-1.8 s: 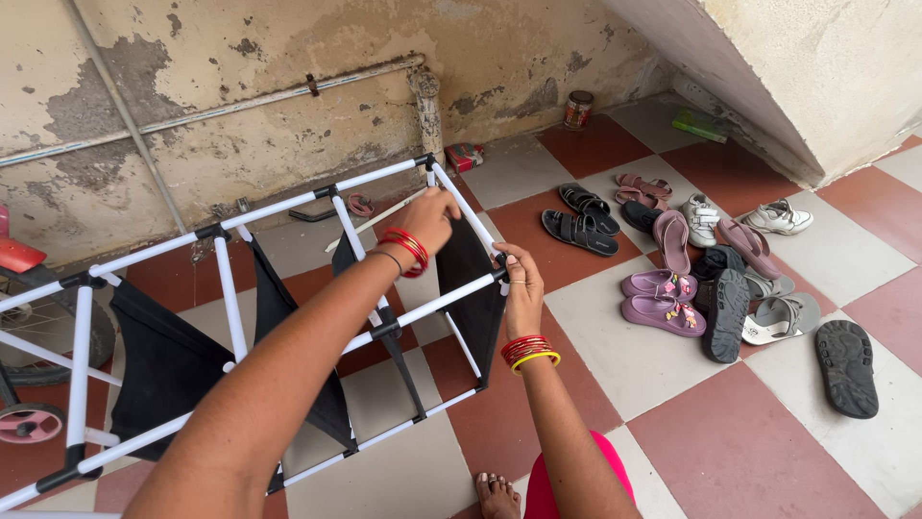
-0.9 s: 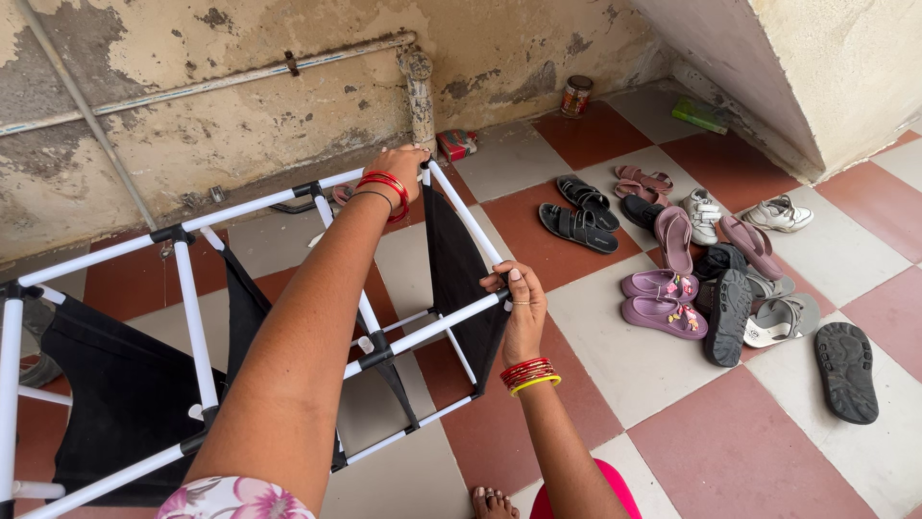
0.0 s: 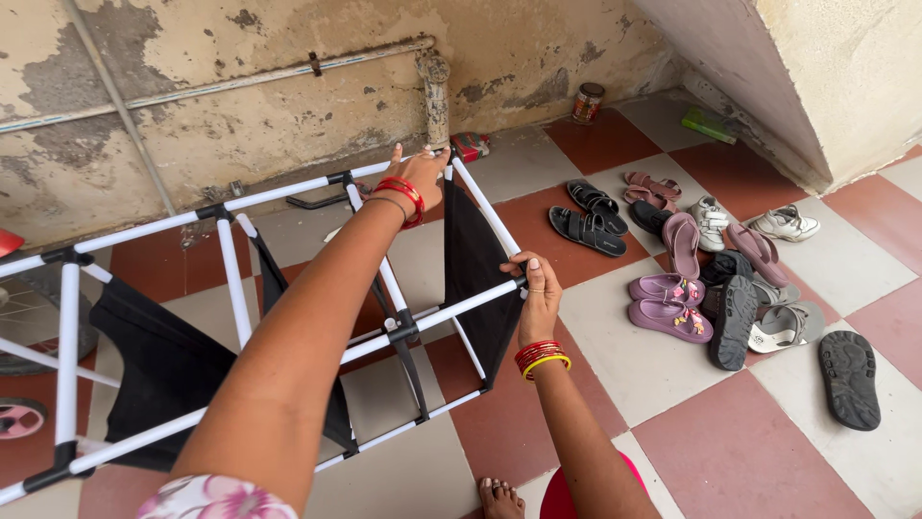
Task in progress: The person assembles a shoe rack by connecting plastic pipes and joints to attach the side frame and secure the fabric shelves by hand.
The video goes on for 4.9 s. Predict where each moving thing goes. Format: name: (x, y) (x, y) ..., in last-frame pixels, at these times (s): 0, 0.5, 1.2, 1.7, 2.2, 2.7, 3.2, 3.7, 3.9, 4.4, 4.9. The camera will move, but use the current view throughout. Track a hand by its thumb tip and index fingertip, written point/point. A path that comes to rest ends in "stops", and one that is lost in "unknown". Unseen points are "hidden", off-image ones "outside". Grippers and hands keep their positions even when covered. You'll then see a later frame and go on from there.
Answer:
white pipe shoe rack with black fabric shelves: (291, 329) (291, 346) (282, 359) (275, 375) (276, 372) (281, 365) stops
left hand: (425, 185)/(444, 149) (370, 291)/(388, 288) (335, 375)/(349, 360) (352, 398)/(362, 376) (412, 374)/(398, 336) (424, 342)/(417, 335) (431, 346)/(419, 338) (436, 343)/(426, 331) (436, 340)/(429, 328) (437, 340)/(434, 333) (425, 338)/(430, 324)
right hand: (536, 259)/(511, 261) (529, 288)/(536, 277) (406, 340)/(409, 320) (421, 359)/(427, 347) (433, 374)/(425, 330) (431, 349)/(420, 335) (434, 338)/(423, 324) (432, 334)/(419, 321) (430, 332)/(420, 319) (432, 335)/(421, 320) (411, 351)/(436, 311)

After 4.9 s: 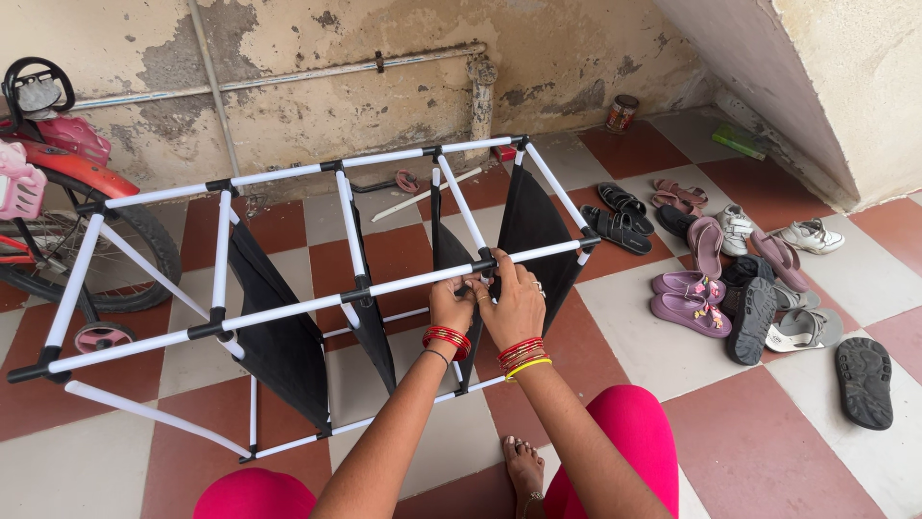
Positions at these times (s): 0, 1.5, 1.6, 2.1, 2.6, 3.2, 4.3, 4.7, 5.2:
left hand: (476, 284)/(481, 273) (455, 267)/(456, 284) (452, 256)/(453, 273) (423, 205)/(426, 210) (443, 199)/(419, 178) (438, 181)/(433, 182) (427, 188)/(429, 187) (411, 163)/(435, 144) (418, 158)/(433, 160)
right hand: (470, 284)/(494, 252) (460, 195)/(475, 208) (453, 194)/(473, 213) (450, 208)/(475, 206) (453, 225)/(462, 198) stops

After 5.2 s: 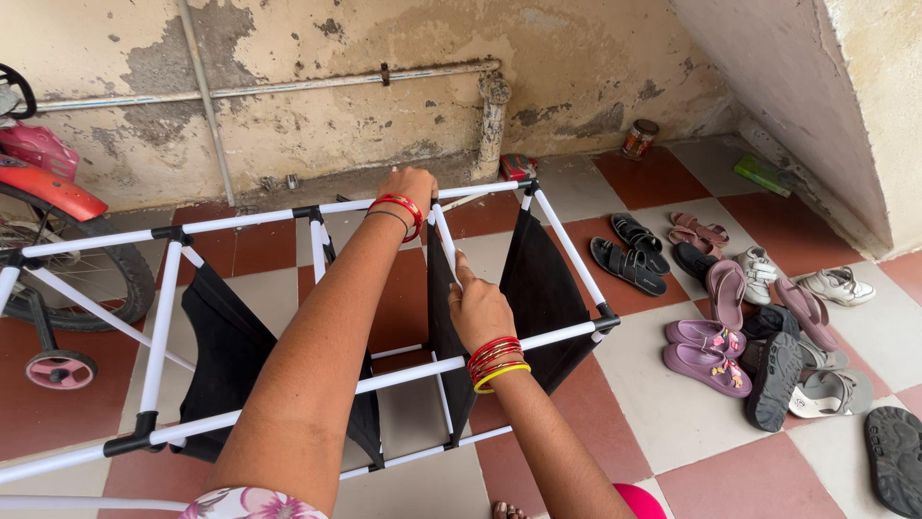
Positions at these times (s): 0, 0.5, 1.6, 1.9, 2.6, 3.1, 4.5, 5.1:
white pipe shoe rack with black fabric shelves: (343, 332) (347, 328) (354, 343) (360, 345) (377, 356) (378, 348) (376, 346) (377, 330)
left hand: (420, 194)/(437, 197) (424, 198)/(427, 205) (311, 251)/(328, 224) (329, 312)/(328, 295) (384, 413)/(392, 408) (395, 355)/(391, 335) (372, 357)/(386, 347) (355, 253)/(363, 251)
right hand: (456, 286)/(461, 251) (458, 285)/(463, 251) (464, 268)/(470, 237) (472, 265)/(477, 234) (427, 328)/(407, 302) (402, 367)/(375, 343) (380, 322)/(381, 293) (365, 294)/(388, 257)

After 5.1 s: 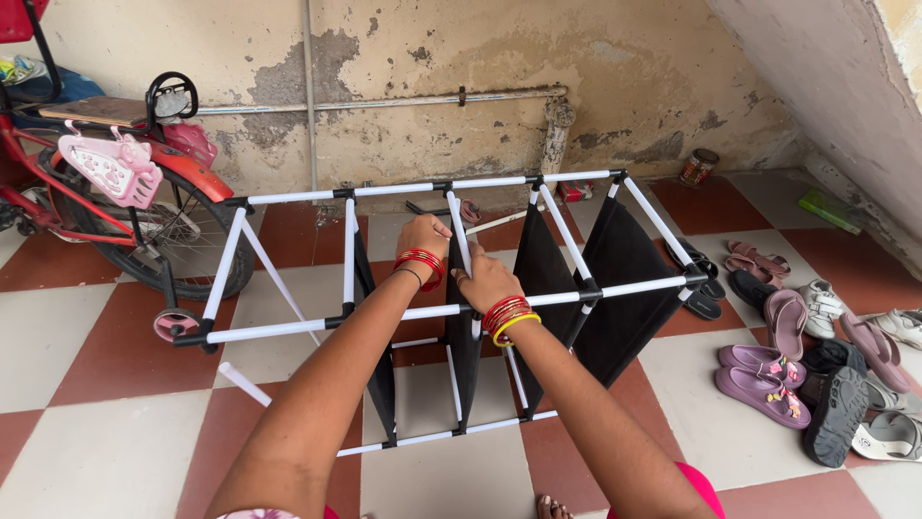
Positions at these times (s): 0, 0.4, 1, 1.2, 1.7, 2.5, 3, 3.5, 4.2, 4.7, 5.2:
white pipe shoe rack with black fabric shelves: (458, 306) (458, 307) (458, 306) (458, 307) (460, 309) (461, 310) (459, 306) (461, 308) (463, 303) (468, 301) (472, 293)
left hand: (442, 239)/(449, 238) (444, 231)/(444, 222) (455, 213)/(442, 209) (456, 216)/(442, 212) (446, 214)/(443, 210) (449, 211)/(448, 209) (458, 206)/(453, 210) (449, 206)/(444, 210) (437, 196)/(446, 194) (438, 201)/(448, 197) (442, 197)/(454, 195)
right hand: (455, 270)/(474, 242) (451, 269)/(469, 255) (458, 269)/(471, 256) (458, 270)/(473, 251) (461, 272)/(474, 254) (460, 273)/(475, 253) (461, 274)/(476, 254) (463, 273)/(476, 252) (463, 270)/(476, 248) (463, 266)/(473, 246) (458, 267)/(477, 273)

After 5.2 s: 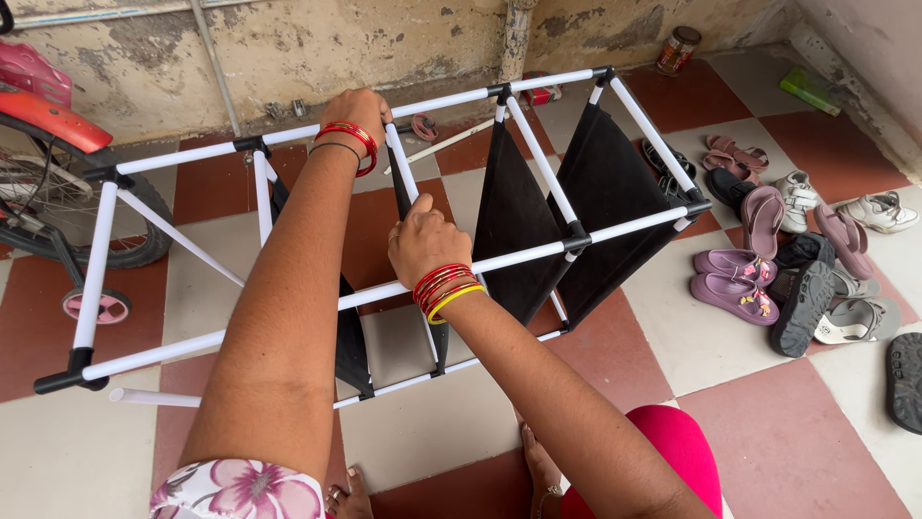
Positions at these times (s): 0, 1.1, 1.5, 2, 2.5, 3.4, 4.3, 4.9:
white pipe shoe rack with black fabric shelves: (424, 248) (413, 272) (411, 280) (411, 269) (417, 262) (412, 268) (416, 263) (422, 294)
left hand: (374, 128)/(390, 125) (397, 210)/(393, 216) (421, 238)/(399, 262) (425, 246)/(411, 270) (426, 243)/(408, 268) (422, 232)/(409, 258) (429, 221)/(413, 248) (386, 319)/(375, 288)
right hand: (399, 222)/(424, 227) (419, 202)/(430, 190) (452, 176)/(455, 161) (504, 144)/(498, 93) (496, 147)/(493, 101) (498, 177)/(518, 141) (514, 168)/(527, 141) (536, 161)/(549, 171)

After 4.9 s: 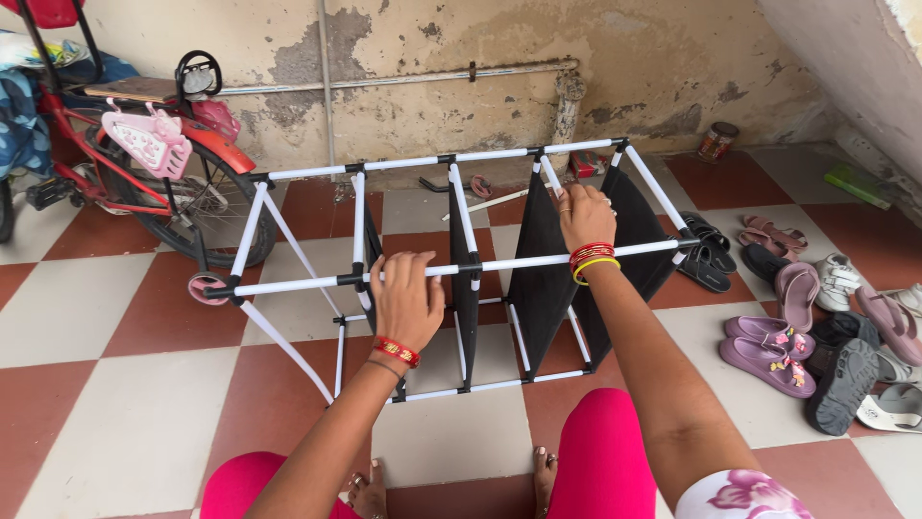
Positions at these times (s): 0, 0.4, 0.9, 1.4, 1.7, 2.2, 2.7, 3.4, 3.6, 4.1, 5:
white pipe shoe rack with black fabric shelves: (462, 274) (469, 274) (481, 269) (495, 267) (492, 267) (499, 267) (499, 263) (505, 261) stops
left hand: (435, 280)/(430, 257) (372, 313)/(356, 299) (403, 304)/(400, 274) (448, 290)/(443, 277) (446, 287)/(442, 279) (415, 310)/(433, 317) (383, 215)/(398, 217) (420, 196)/(415, 190) (412, 192)/(408, 189) (410, 190)/(412, 193) (411, 196)/(416, 195)
right hand: (560, 188)/(570, 198) (462, 259)/(467, 242) (485, 265)/(478, 255) (488, 276)/(473, 242) (460, 281)/(424, 260) (420, 218)/(441, 208) (417, 236)/(434, 216) (430, 237)/(442, 214) stops

